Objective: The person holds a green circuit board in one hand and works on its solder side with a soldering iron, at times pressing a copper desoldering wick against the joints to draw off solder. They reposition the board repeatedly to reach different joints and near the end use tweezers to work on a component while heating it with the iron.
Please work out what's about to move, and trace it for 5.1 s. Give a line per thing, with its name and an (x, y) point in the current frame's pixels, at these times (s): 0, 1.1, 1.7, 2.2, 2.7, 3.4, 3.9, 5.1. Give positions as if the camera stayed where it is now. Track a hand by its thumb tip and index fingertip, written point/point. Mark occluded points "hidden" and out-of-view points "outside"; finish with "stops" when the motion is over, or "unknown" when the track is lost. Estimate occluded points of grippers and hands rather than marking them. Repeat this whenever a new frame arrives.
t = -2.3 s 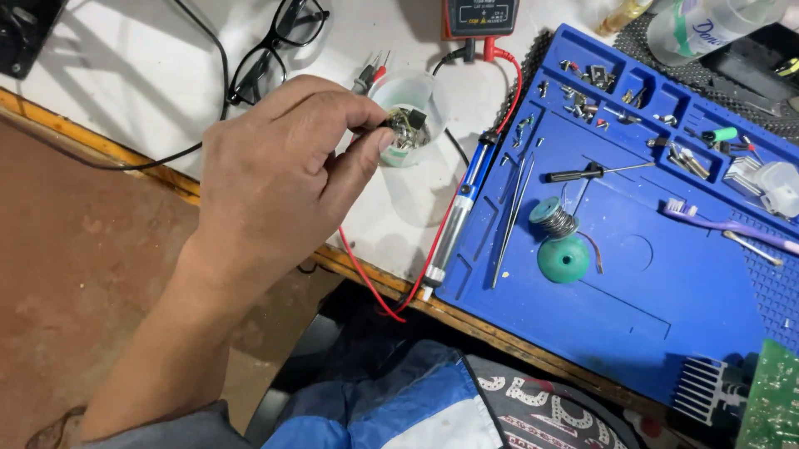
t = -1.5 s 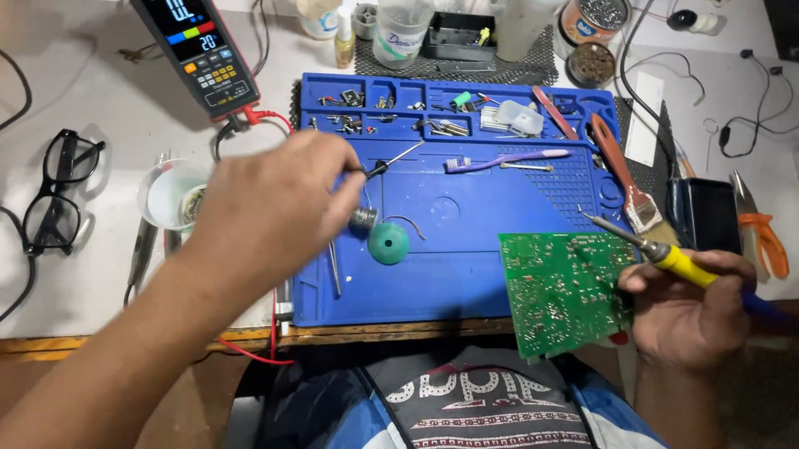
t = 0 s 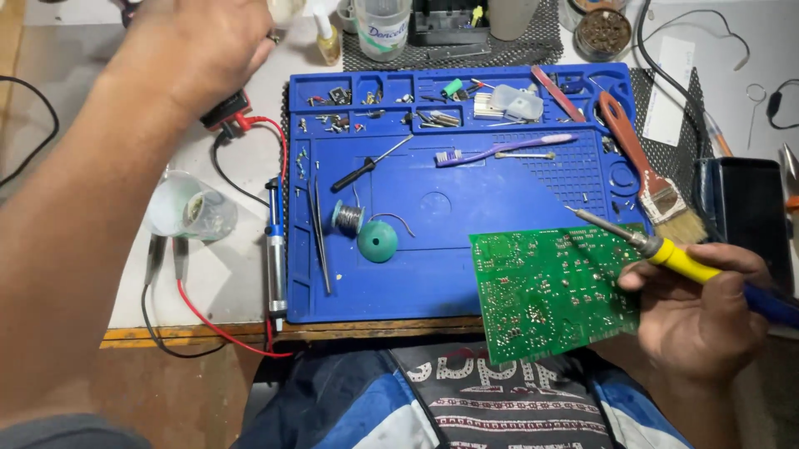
green circuit board: (556, 292) (560, 292) (553, 306) (551, 304) (531, 290) (531, 291) (528, 290) (548, 264)
yellow and blue soldering iron: (677, 259) (681, 261) (680, 278) (675, 283) (659, 307) (637, 319) (635, 324) (661, 307)
copper desoldering wick on teal spool: (378, 241) (378, 241) (378, 241) (378, 241) (378, 241) (378, 241) (378, 241) (379, 300)
right hand: (723, 275)/(701, 252) (728, 280)/(703, 253) (730, 292)/(706, 265) (726, 305)/(703, 277) (716, 336)/(693, 301) (671, 327)/(666, 302) (681, 337)/(667, 305) (706, 330)/(676, 293)

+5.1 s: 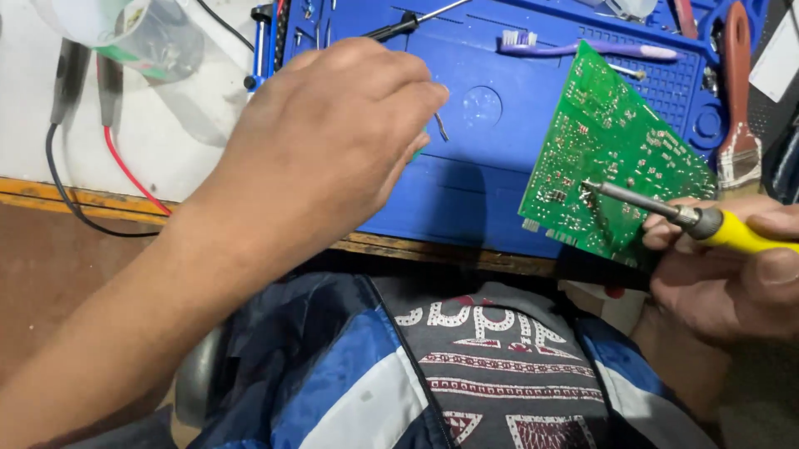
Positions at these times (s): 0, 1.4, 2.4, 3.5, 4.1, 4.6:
green circuit board: (614, 162) (631, 176) (613, 174) (630, 172) stops
yellow and blue soldering iron: (737, 233) (739, 246) (717, 241) (709, 233) stops
copper desoldering wick on teal spool: (418, 148) (608, 192) (596, 195) (557, 199) (562, 206) (561, 208)
left hand: (417, 131)/(419, 101) (570, 200)/(557, 209) (558, 205)/(544, 221) (528, 207)/(526, 207) (538, 210)/(532, 219) (535, 215)/(530, 225)
right hand: (789, 265)/(760, 222) outside/(776, 234) (777, 264)/(715, 231) (766, 226)/(733, 218) (775, 216)/(728, 215) (770, 217)/(728, 216)

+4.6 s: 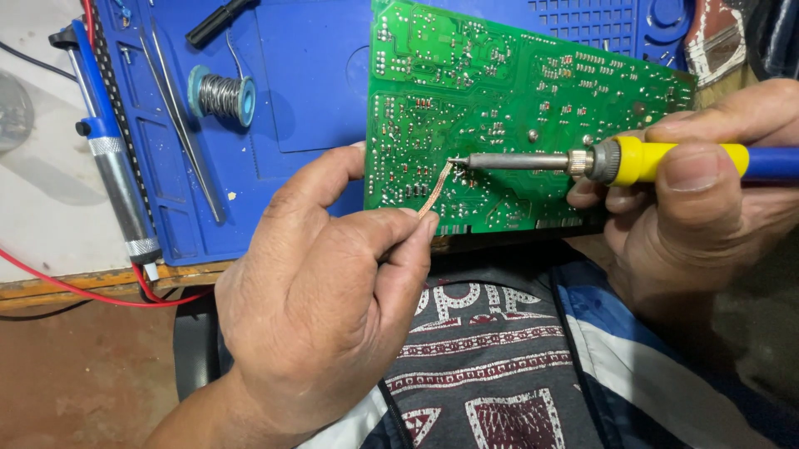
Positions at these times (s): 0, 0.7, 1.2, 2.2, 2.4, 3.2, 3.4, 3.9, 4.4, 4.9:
yellow and blue soldering iron: (642, 161) (645, 171) (644, 171) (642, 198) (644, 198) (644, 200) (645, 204) (646, 211) (642, 208) (639, 207)
copper desoldering wick on teal spool: (427, 206) (430, 207) (431, 206) (428, 213) (429, 212) (431, 217) (433, 219) (433, 230) stops
left hand: (419, 208)/(410, 226) (421, 212)/(412, 229) (423, 212)/(413, 228) (421, 218)/(410, 228) (422, 217)/(413, 228) (425, 224)/(417, 230) (425, 224)/(418, 231) (428, 242)/(418, 241) (428, 231)/(417, 236) (428, 230)/(418, 236)
right hand: (697, 145)/(671, 130) (691, 157)/(685, 134) (691, 151)/(685, 138) (667, 215)/(659, 193) (666, 214)/(661, 186) (674, 218)/(687, 180) (675, 226)/(693, 183) (680, 231)/(695, 193) (672, 232)/(688, 194) (669, 227)/(687, 192)

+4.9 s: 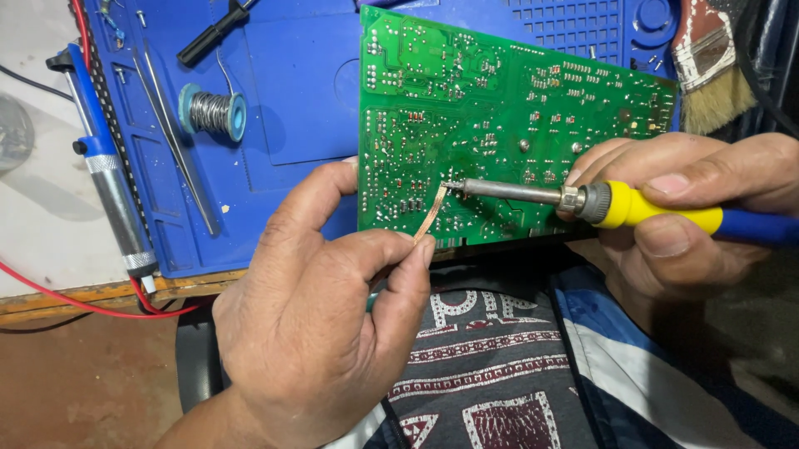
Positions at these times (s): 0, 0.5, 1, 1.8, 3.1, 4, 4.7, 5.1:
copper desoldering wick on teal spool: (422, 228) (425, 228) (422, 234) (419, 226) (407, 236) (406, 238) (417, 212) (416, 212)
left hand: (419, 233)/(408, 239) (419, 233)/(410, 238) (418, 244)/(408, 246) (413, 224)/(408, 234) (419, 220)/(400, 214) (415, 223)/(406, 213) (413, 214)/(401, 208) (411, 212)/(394, 209)
right hand: (659, 225)/(676, 190) (661, 227)/(676, 191) (666, 233)/(675, 196) (671, 231)/(667, 198) (640, 226)/(662, 193) (641, 225)/(661, 193) (653, 225)/(649, 193) (663, 232)/(627, 220)

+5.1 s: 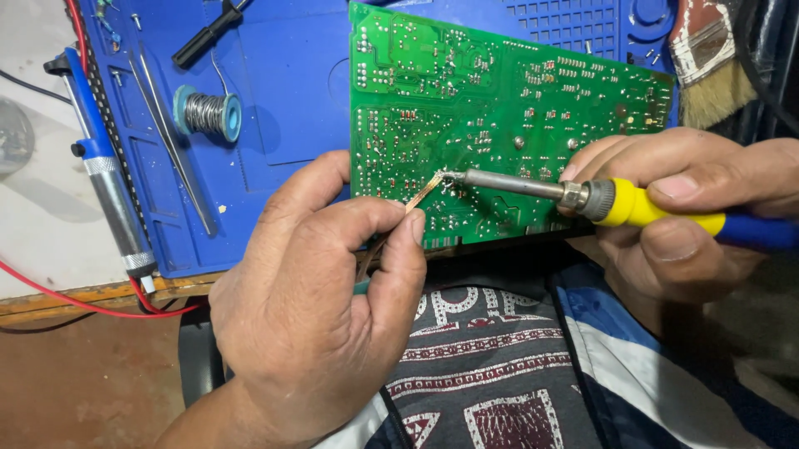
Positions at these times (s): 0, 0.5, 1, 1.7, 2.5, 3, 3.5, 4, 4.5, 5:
copper desoldering wick on teal spool: (411, 207) (416, 207) (417, 214) (409, 225) (404, 228) (419, 217) (418, 217) (412, 210) stops
left hand: (406, 207)/(388, 204) (403, 212)/(393, 218) (414, 212)/(400, 214) (424, 215)/(401, 207) (414, 211)/(393, 203) (408, 226)/(395, 225) (406, 223)/(393, 225) (400, 213)/(387, 214) (393, 222)/(387, 223) (393, 216)/(386, 215)
right hand: (665, 225)/(629, 213) (644, 227)/(632, 222) (635, 229)/(623, 233) (647, 222)/(661, 188) (651, 223)/(646, 197) (662, 240)/(667, 206) (660, 239)/(668, 205) (667, 242)/(666, 209) (664, 242)/(661, 205) (655, 239)/(657, 204)

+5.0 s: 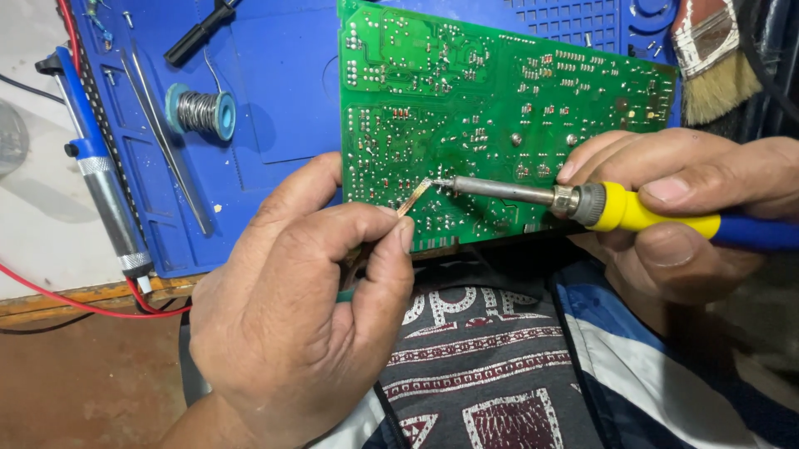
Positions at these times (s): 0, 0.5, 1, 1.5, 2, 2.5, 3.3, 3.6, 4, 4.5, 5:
yellow and blue soldering iron: (625, 210) (634, 211) (630, 211) (624, 215) (620, 216) (612, 218) (611, 220) (618, 215) (616, 213) (638, 204) (624, 210)
copper desoldering wick on teal spool: (404, 207) (397, 217) (405, 209) (406, 200) (408, 199) (375, 217) (396, 216) (395, 218) (394, 218) (396, 217) (402, 223)
left hand: (387, 212)/(379, 212) (379, 224)/(363, 211) (394, 212)/(384, 213) (390, 204)/(385, 209) (384, 199)/(385, 208) (393, 201)/(356, 203) (380, 219)/(371, 219) (378, 218)/(372, 224) (379, 218)/(372, 221) (380, 222)/(373, 226) (389, 225)/(381, 231)
right hand: (658, 232)/(660, 196) (670, 236)/(667, 209) (669, 233)/(678, 193) (657, 233)/(663, 198) (644, 233)/(663, 200) (628, 239)/(630, 204) (633, 237)/(639, 208) (643, 235)/(651, 204) (642, 230)/(650, 200) (666, 228)/(627, 213) (645, 230)/(637, 227)

